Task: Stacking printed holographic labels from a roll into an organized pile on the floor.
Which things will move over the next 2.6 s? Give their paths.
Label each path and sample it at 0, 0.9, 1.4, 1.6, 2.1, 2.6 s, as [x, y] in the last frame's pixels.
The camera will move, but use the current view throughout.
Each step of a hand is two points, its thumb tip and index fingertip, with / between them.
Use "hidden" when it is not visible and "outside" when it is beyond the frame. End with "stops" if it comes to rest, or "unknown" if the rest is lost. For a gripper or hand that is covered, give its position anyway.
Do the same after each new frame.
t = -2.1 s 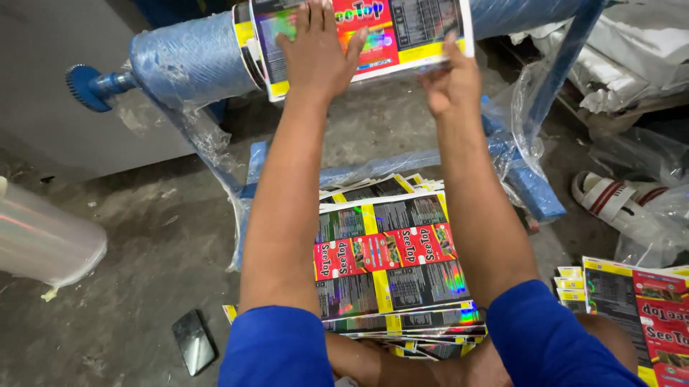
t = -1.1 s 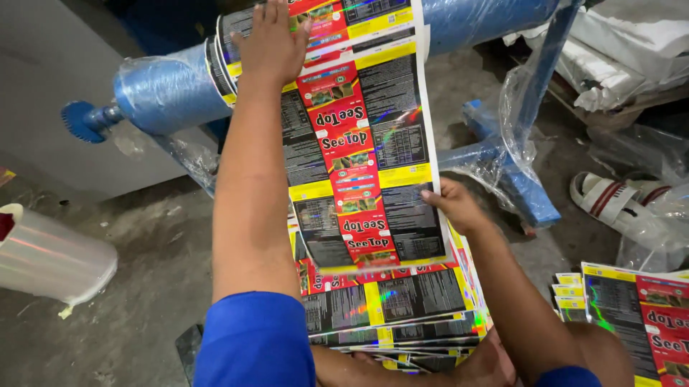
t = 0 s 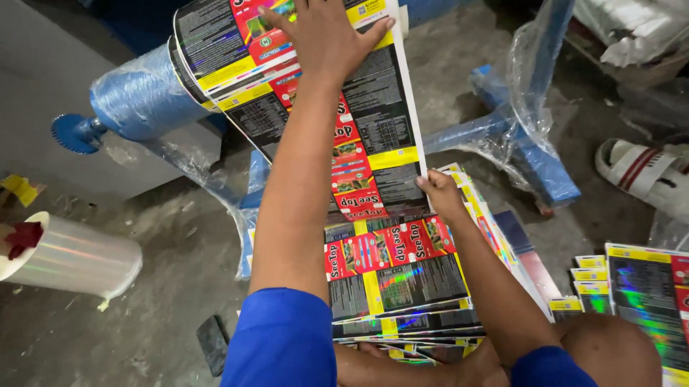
roll of printed labels on blue roller: [285, 43] [232, 65] [201, 78] [197, 81] [204, 74] [191, 57]
holographic SeeTop label sheet: [344, 167] [382, 265] [376, 269] [376, 269] [376, 269] hidden
holographic SeeTop label sheet: hidden hidden [290, 55] [295, 68] [319, 171] [300, 193]
right hand: [418, 179]/[414, 182] [393, 201]/[393, 196] [408, 36]/[407, 40] [415, 86]/[414, 89] [453, 220]/[435, 194] [459, 173]/[446, 155]

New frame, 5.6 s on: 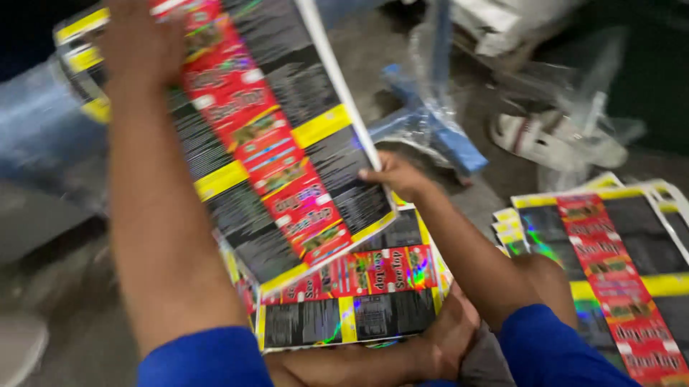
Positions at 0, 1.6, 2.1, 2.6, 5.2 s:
roll of printed labels on blue roller: [97, 59] hidden hidden [196, 63] hidden
holographic SeeTop label sheet: [269, 156] [277, 221] [318, 267] [320, 277] [320, 277]
holographic SeeTop label sheet: hidden hidden hidden [186, 36] [278, 184]
right hand: [361, 176]/[356, 166] [348, 240]/[347, 239] [333, 193]/[327, 180] outside [359, 198]/[354, 198]

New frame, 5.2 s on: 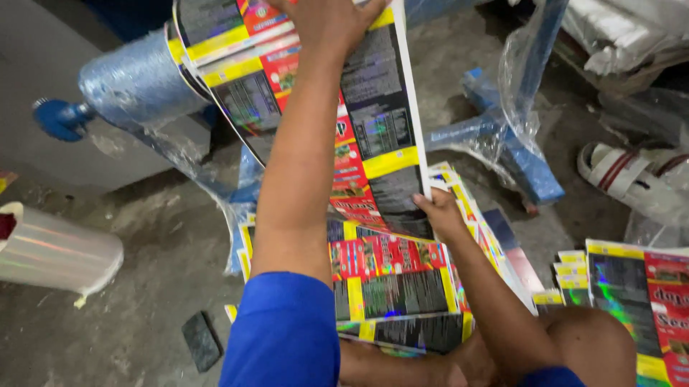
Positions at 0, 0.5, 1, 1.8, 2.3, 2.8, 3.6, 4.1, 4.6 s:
roll of printed labels on blue roller: hidden hidden [292, 53] [194, 48] [196, 25] [228, 27] [282, 31] hidden hidden
holographic SeeTop label sheet: [339, 167] [378, 263] [367, 265] [367, 265] [367, 265] [367, 265] [367, 265] hidden hidden
holographic SeeTop label sheet: hidden hidden [293, 15] [315, 118] [325, 175] [343, 199] [340, 172] [378, 260] [355, 255]
right hand: [414, 201]/[409, 199] [411, 202]/[411, 192] [416, 11]/[398, 9] [434, 184]/[424, 172] [447, 138]/[438, 130] [429, 191]/[420, 183] [404, 192]/[399, 189] [389, 197]/[392, 194] [416, 49]/[390, 53]

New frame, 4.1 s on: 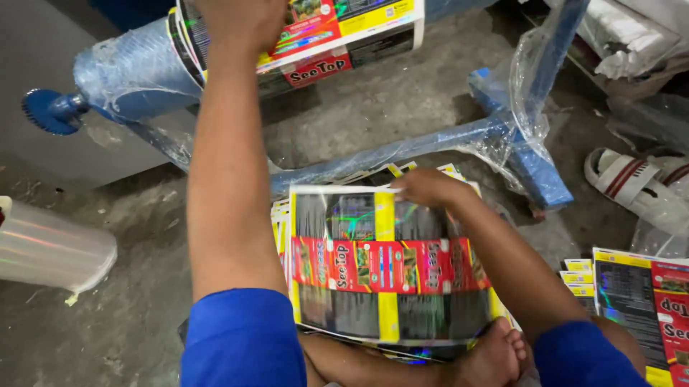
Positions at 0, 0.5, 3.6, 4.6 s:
roll of printed labels on blue roller: hidden hidden outside [309, 19]
holographic SeeTop label sheet: [388, 266] [363, 259] hidden hidden
right hand: [397, 200]/[401, 197] [433, 50]/[405, 53] [384, 183]/[383, 180] [425, 20]/[421, 48]

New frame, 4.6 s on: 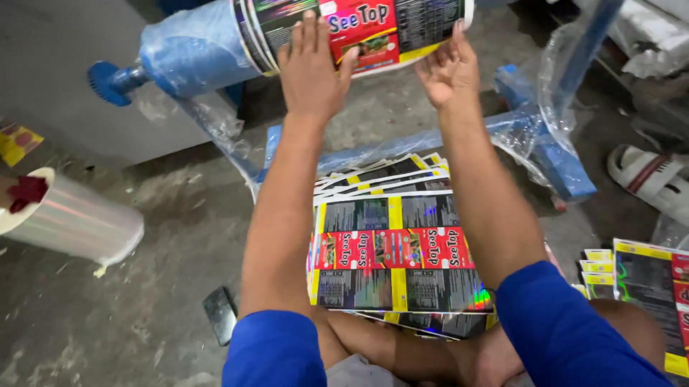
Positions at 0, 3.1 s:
roll of printed labels on blue roller: [350, 24] [345, 51]
holographic SeeTop label sheet: [364, 27] [381, 268]
left hand: [355, 55]/[322, 22] [329, 5]/outside
right hand: [461, 28]/[454, 55] [429, 106]/[424, 100]

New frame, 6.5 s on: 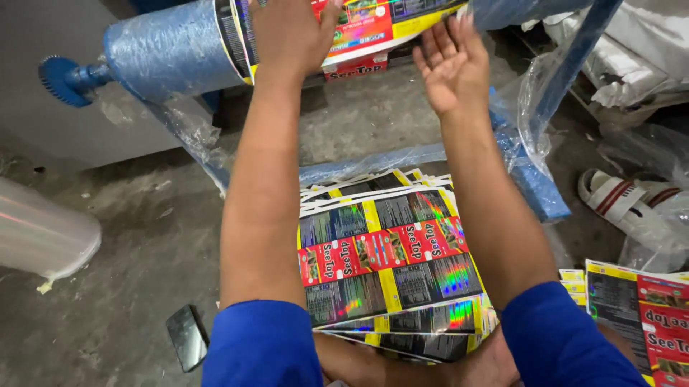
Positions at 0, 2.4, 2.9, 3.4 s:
holographic SeeTop label sheet: [355, 22] [363, 171] [379, 241] [375, 272]
right hand: [469, 21]/[450, 20] [422, 193]/[415, 189] [435, 217]/[434, 213] [450, 49]/[429, 50]

